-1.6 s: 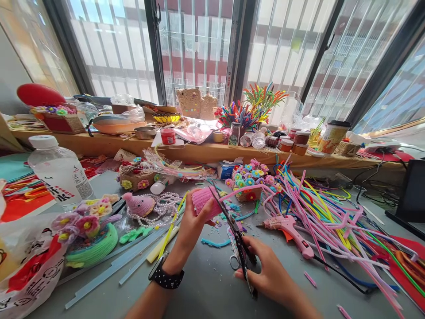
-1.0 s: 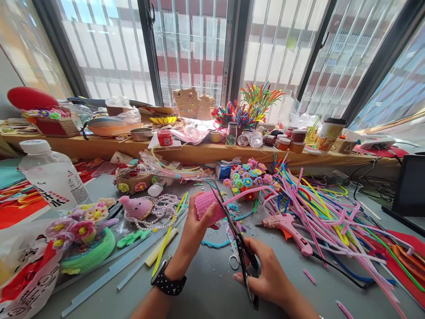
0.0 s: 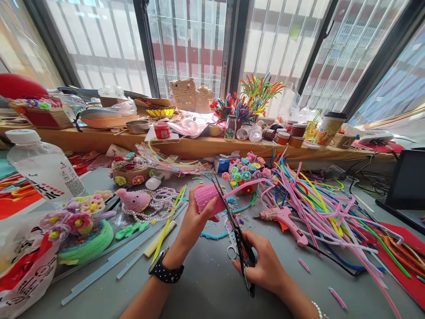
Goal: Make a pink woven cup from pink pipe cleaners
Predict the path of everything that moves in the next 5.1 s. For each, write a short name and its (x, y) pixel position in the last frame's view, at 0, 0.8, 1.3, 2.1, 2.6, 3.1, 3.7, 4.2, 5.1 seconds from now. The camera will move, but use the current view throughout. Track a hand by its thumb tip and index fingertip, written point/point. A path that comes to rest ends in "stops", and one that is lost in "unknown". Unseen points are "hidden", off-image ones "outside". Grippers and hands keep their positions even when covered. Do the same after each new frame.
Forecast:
pink woven cup: (209, 199) (211, 201) (211, 202) (213, 202) (216, 206) (217, 199) (230, 210) (208, 222) (212, 223)
large black-handled scissors: (236, 232) (237, 234) (237, 232) (240, 230) (232, 243) (204, 268) stops
long pink pipe cleaner: (247, 183) (247, 182) (246, 182) (247, 182) (248, 202) stops
left hand: (216, 198)/(206, 184) (219, 198)/(210, 190) (218, 200)/(210, 193) (219, 199)/(211, 191) (207, 204)/(225, 210) (215, 207)/(210, 185) (226, 221)/(222, 192) (185, 209)/(208, 202) (191, 212)/(213, 199)
right hand: (235, 261)/(244, 256) (237, 262)/(245, 260) (232, 261)/(241, 256) (238, 249)/(243, 253) (229, 248)/(233, 255) (221, 225)/(223, 231) (257, 199)/(231, 190) (234, 214)/(218, 194) (237, 216)/(214, 202)

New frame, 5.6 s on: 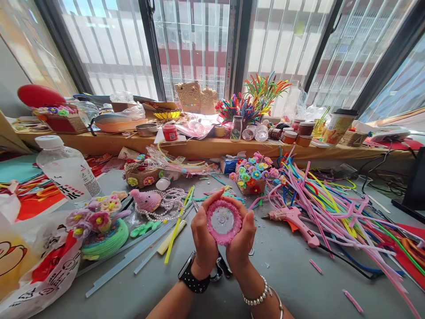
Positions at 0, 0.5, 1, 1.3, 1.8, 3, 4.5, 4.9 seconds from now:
pink woven cup: (223, 221) (221, 220) (216, 218) (216, 217) (223, 218) (219, 219) (231, 205) (232, 205)
left hand: (200, 207)/(220, 195) (197, 205)/(217, 195) (191, 200)/(203, 195) (191, 198)/(206, 195) (202, 200)/(222, 195) (206, 204)/(219, 194) (231, 200)/(230, 196) (231, 202)/(227, 196)
right hand: (248, 212)/(223, 203) (246, 208)/(225, 201) (241, 202)/(222, 200) (233, 201)/(216, 199) (239, 200)/(226, 203) (237, 208)/(222, 201) unknown

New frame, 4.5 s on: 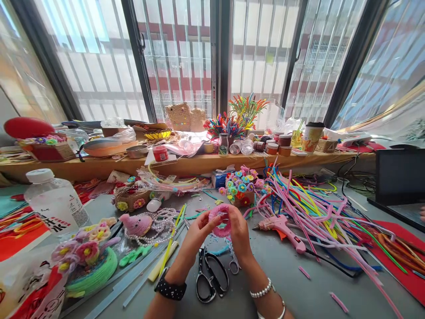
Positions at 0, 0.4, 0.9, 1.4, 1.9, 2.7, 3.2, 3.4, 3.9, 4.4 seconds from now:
left hand: (220, 216)/(220, 211) (220, 218)/(218, 212) (223, 221)/(224, 214) (224, 221)/(221, 213) (224, 222)/(216, 208) (218, 225)/(214, 214) (218, 227)/(217, 228) (217, 226)/(217, 226) (217, 225)/(217, 221) (222, 224)/(215, 239)

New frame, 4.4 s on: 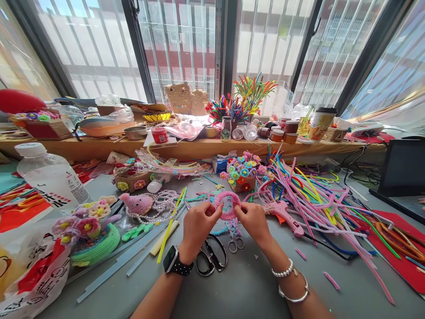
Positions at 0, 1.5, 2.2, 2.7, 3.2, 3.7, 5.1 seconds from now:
pink woven cup: (227, 205) (224, 218) (246, 189) (262, 183) (261, 184) (269, 181) (281, 177)
large black-handled scissors: (210, 252) (210, 252) (210, 252) (210, 252) (208, 248) (196, 237) (186, 222)
left hand: (222, 206)/(215, 220) (221, 204)/(226, 203) (215, 198)/(214, 199) (218, 241)/(218, 235) (206, 235)/(210, 236) (192, 224)/(196, 224) (265, 242)/(271, 239)
right hand: (235, 204)/(241, 220) (223, 223)/(220, 230) (250, 202)/(253, 190) (269, 193)/(273, 188) (267, 192)/(271, 187) (276, 189)/(281, 185) (301, 181)/(288, 173)

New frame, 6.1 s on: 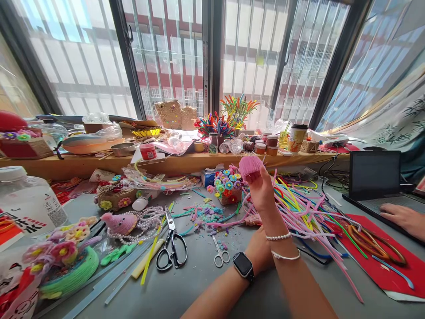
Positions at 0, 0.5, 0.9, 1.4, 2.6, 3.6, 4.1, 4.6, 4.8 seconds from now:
pink woven cup: (251, 167) (239, 199) (215, 222) (210, 229) (214, 232) (213, 232) (208, 235) (205, 248) (206, 240)
left hand: (286, 243)/(288, 242) (217, 220)/(221, 218) (207, 210)/(213, 203) (207, 213)/(214, 215) (210, 216)/(220, 217) (212, 215)/(221, 215) (202, 208)/(218, 208) (197, 206)/(215, 211) (196, 207)/(211, 211)
right hand: (262, 167)/(256, 169) (243, 200)/(241, 201) (219, 221)/(210, 219) (213, 226)/(208, 233) (212, 240)/(211, 247) (210, 236)/(207, 244) (201, 239)/(197, 244) (195, 252)/(193, 259) (200, 242)/(199, 251)

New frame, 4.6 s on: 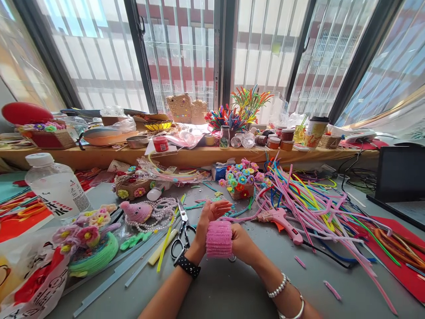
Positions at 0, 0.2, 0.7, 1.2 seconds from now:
pink woven cup: (219, 239) (220, 232) (222, 222) (220, 228)
left hand: (211, 197)/(229, 204) (209, 199)/(225, 203) (218, 205)/(224, 206) (220, 208)/(223, 210)
right hand: (210, 243)/(208, 249) (214, 233)/(213, 242) (226, 223)/(221, 225) (218, 226)/(213, 213)

